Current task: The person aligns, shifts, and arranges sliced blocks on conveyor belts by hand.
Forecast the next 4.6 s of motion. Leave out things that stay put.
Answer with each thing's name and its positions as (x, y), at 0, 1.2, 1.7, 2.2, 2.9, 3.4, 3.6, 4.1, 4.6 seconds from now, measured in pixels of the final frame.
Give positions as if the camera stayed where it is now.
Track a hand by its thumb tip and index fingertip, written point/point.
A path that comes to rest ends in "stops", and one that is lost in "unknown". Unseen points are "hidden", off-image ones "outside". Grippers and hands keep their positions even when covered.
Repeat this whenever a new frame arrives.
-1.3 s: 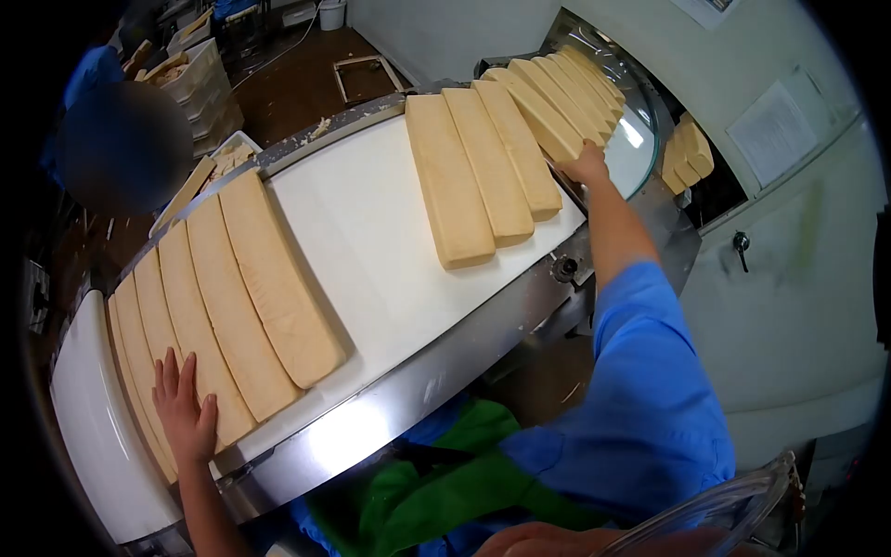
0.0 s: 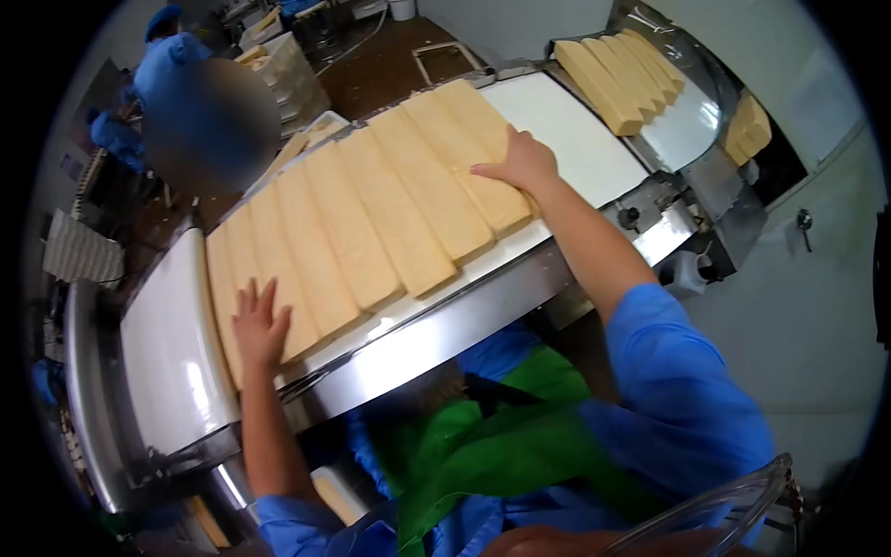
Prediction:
bunch of long pale yellow blocks: (432, 181) (437, 179) (437, 179) (437, 179) (437, 179) (437, 179) (373, 199) (369, 205) (358, 219)
bunch of long pale yellow blocks: (603, 86) (592, 75) (599, 92) (593, 99) (561, 98) (465, 146) (453, 150) (442, 167) (442, 167)
left hand: (292, 313)/(273, 282) (359, 291)/(343, 250) (355, 293)/(339, 255) (353, 292)/(336, 255) (318, 313)/(303, 273) (327, 321)/(302, 275) (365, 325)/(325, 272) (387, 295)/(373, 242) (376, 291)/(363, 246)
right hand: (479, 177)/(508, 131) (569, 123)/(594, 101) (622, 154)/(629, 121) (617, 130)/(636, 113) (580, 128)/(583, 106) (518, 163)/(516, 131) (510, 197)/(501, 156) (522, 154)/(521, 119) (606, 126)/(605, 102)

